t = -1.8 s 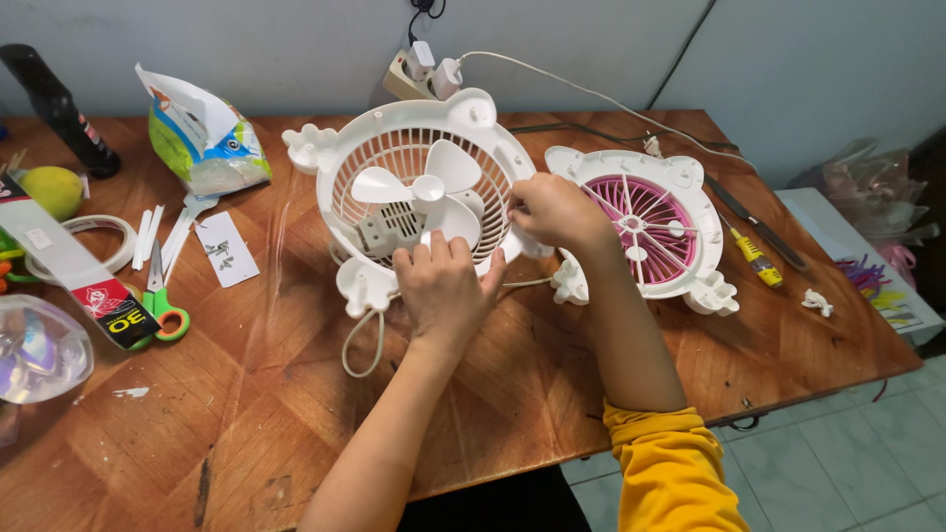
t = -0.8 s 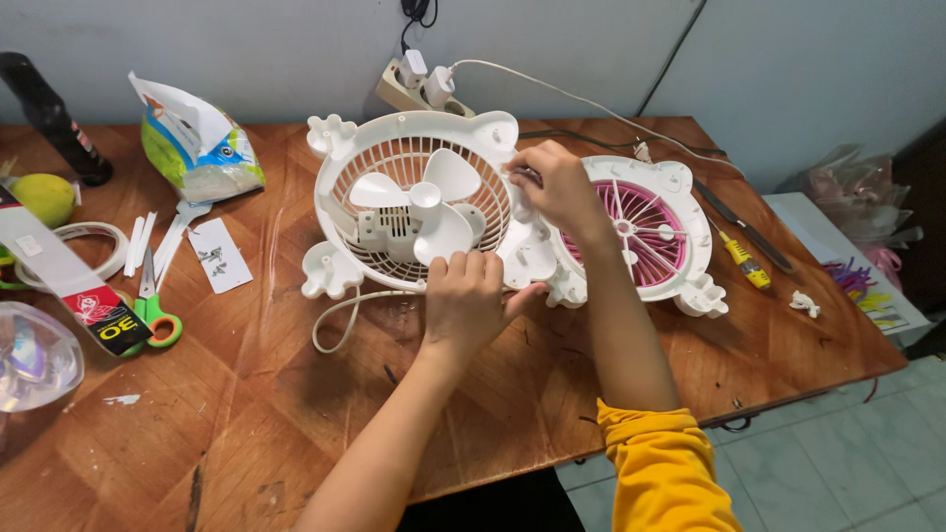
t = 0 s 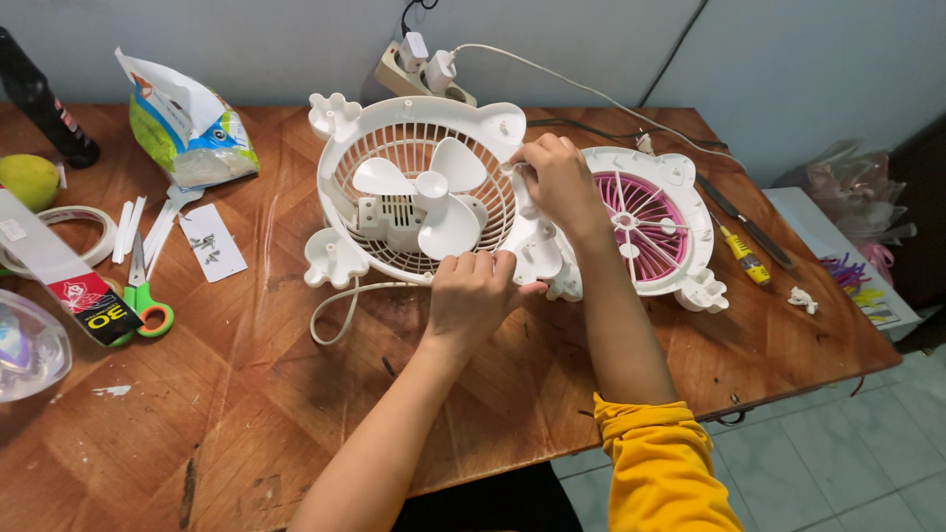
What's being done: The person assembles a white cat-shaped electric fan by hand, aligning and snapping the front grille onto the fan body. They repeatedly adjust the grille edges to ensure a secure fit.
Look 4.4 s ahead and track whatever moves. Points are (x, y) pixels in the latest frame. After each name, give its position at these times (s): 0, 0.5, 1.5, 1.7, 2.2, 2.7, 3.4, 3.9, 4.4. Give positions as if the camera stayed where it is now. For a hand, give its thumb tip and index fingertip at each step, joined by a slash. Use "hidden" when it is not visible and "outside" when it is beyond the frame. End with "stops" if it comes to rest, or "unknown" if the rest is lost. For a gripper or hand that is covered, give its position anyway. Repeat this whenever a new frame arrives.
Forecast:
left hand: (544, 285)/(493, 270) (543, 284)/(494, 275) (545, 282)/(496, 271) (545, 280)/(497, 272) (544, 283)/(497, 267) (542, 282)/(499, 265) (353, 187)/(330, 191) (336, 221)/(306, 216) (340, 229)/(321, 241)
right hand: (522, 168)/(514, 160) (516, 181)/(510, 179) (512, 223)/(510, 213) (512, 222)/(513, 213) (513, 230)/(505, 221) (506, 231)/(509, 221) (510, 226)/(510, 216) (511, 222)/(511, 215) (508, 195)/(505, 188)

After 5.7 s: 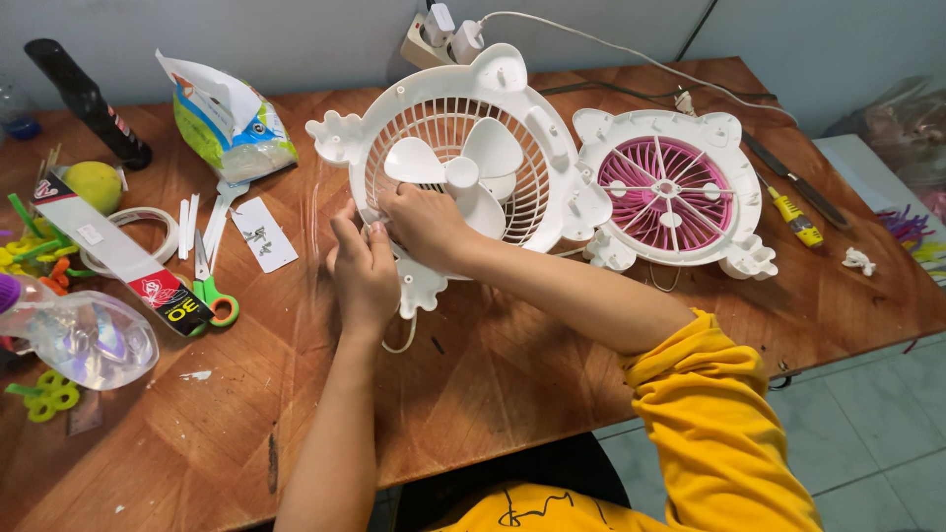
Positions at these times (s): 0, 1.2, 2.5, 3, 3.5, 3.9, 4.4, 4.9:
small crumpled white tissue: (378, 219) (374, 217) (418, 199) (439, 182) (526, 123) (563, 107) (596, 95) (576, 114)
right hand: (388, 224)/(395, 214) (387, 222)/(401, 220) (433, 202)/(420, 194) (445, 180)/(431, 182) (539, 124)/(527, 115) (573, 107)/(562, 97) (602, 97)/(587, 86) (583, 111)/(572, 106)

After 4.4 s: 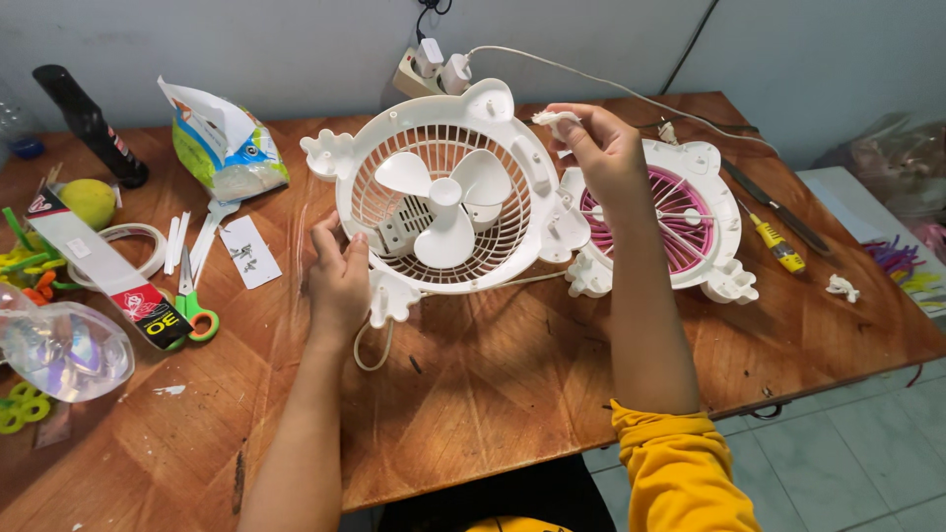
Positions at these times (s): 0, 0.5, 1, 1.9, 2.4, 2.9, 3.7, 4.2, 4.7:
white cat-shaped fan body with blades: (445, 194) (447, 192) (443, 194) (435, 209) (439, 207) (428, 207) (434, 209) (428, 212) (425, 211)
small crumpled white tissue: (556, 120) (545, 139) (542, 150) (545, 193) (552, 193) (550, 185) (565, 147) (529, 138) (507, 108)
left hand: (358, 236)/(341, 216) (359, 235)/(342, 216) (353, 227)/(345, 199) (344, 213)/(305, 182) (497, 220)/(450, 161) (500, 247)/(444, 179) (497, 248)/(440, 186) (495, 246)/(440, 187) (490, 243)/(439, 186)
right hand: (560, 121)/(548, 112) (551, 136)/(541, 131) (548, 147)/(539, 148) (547, 193)/(542, 189) (549, 196)/(548, 186) (553, 189)/(547, 180) (573, 154)/(575, 139) (534, 140)/(533, 125) (507, 112)/(511, 99)

